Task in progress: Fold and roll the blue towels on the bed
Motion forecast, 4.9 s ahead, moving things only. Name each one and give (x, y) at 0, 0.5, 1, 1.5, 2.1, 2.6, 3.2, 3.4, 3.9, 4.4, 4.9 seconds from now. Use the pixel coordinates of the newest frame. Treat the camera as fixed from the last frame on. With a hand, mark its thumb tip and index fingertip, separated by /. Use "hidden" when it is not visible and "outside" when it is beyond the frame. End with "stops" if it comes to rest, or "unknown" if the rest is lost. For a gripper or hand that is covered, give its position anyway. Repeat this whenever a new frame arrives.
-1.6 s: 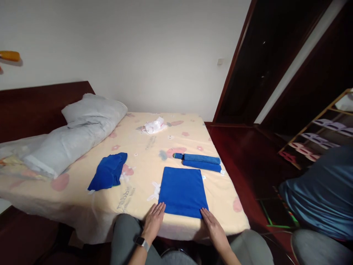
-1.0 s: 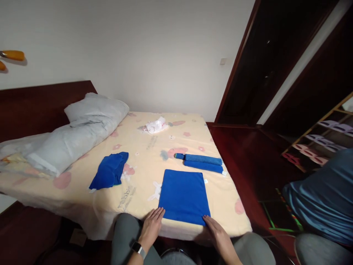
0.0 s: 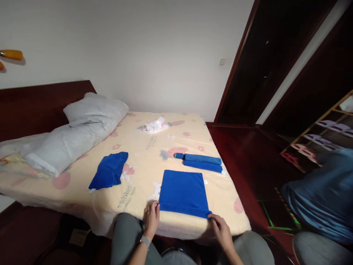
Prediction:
left hand: (158, 205)/(159, 203) (159, 205)/(161, 202) (174, 219)/(180, 208) (176, 217)/(179, 205) (171, 214)/(176, 200) (177, 213)/(181, 202) (166, 210)/(175, 200) (164, 209)/(173, 200) (158, 206)/(171, 200) (160, 212)/(167, 206) (163, 199)/(162, 194)
right hand: (212, 217)/(209, 216) (210, 217)/(206, 211) (200, 222)/(196, 209) (195, 221)/(195, 207) (197, 219)/(197, 206) (194, 217)/(194, 203) (204, 216)/(196, 203) (210, 218)/(203, 207) (211, 218)/(203, 205) (213, 223)/(206, 212) (208, 207)/(207, 204)

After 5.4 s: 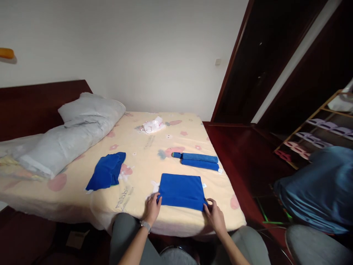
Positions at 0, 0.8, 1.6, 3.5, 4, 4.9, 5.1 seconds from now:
blue towel with white tag: (182, 191) (181, 190) (182, 198) (182, 193) (182, 192) (182, 196) (183, 200)
left hand: (160, 197)/(161, 194) (177, 211)/(180, 199) (160, 210)/(170, 203) (159, 194)/(159, 191) (176, 206)/(179, 196) (162, 201)/(170, 198) (161, 206)/(168, 200)
right hand: (205, 204)/(206, 201) (193, 212)/(191, 200) (210, 218)/(200, 207) (206, 200)/(205, 199) (196, 207)/(194, 197) (201, 208)/(192, 200) (202, 214)/(196, 203)

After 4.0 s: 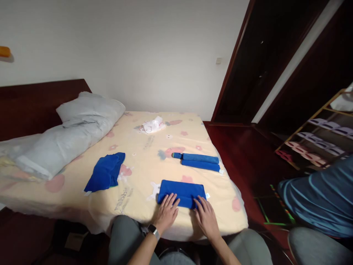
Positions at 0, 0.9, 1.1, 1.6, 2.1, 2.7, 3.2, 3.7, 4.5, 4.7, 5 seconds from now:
blue towel with white tag: (183, 194) (182, 198) (183, 202) (182, 198) (183, 198) (183, 197) (184, 192) (183, 189) (192, 192) stops
left hand: (176, 208)/(180, 199) (162, 204)/(170, 200) (161, 208)/(168, 202) (160, 199)/(161, 192) (160, 196)/(160, 191) (170, 202)/(176, 192) (161, 196)/(167, 188) (164, 190)/(164, 187) (172, 184)/(170, 190) (172, 185)/(169, 190) (172, 185)/(170, 187)
right hand: (196, 210)/(195, 200) (202, 211)/(193, 202) (203, 216)/(197, 205) (204, 204)/(205, 198) (207, 200)/(207, 197) (198, 207)/(194, 196) (202, 197)/(201, 193) (201, 192)/(204, 193) (213, 191)/(212, 200) (212, 191)/(213, 199) (217, 190)/(216, 197)

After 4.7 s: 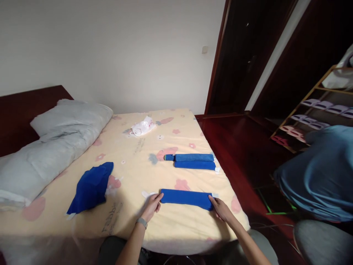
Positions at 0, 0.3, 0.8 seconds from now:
left hand: (164, 194)/(162, 199) (163, 195)/(162, 196) (168, 195)/(168, 195)
right hand: (208, 195)/(210, 203) (212, 195)/(212, 202) (216, 199)/(222, 209)

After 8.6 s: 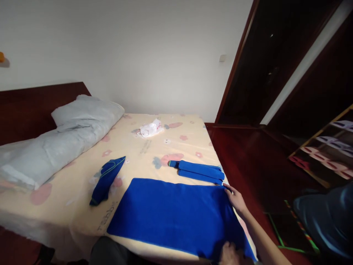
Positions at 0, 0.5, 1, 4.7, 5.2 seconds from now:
blue towel with white tag: (179, 217) (157, 218) (144, 215) (178, 221) (179, 217)
right hand: (225, 189)/(222, 185) (180, 180)/(178, 181) (137, 180)/(137, 182) outside/(206, 260) (212, 257)/(209, 249)

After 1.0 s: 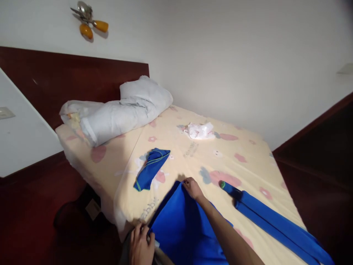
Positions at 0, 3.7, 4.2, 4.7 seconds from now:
blue towel with white tag: (186, 230) outside outside outside
right hand: (183, 183)/(183, 184) outside outside outside

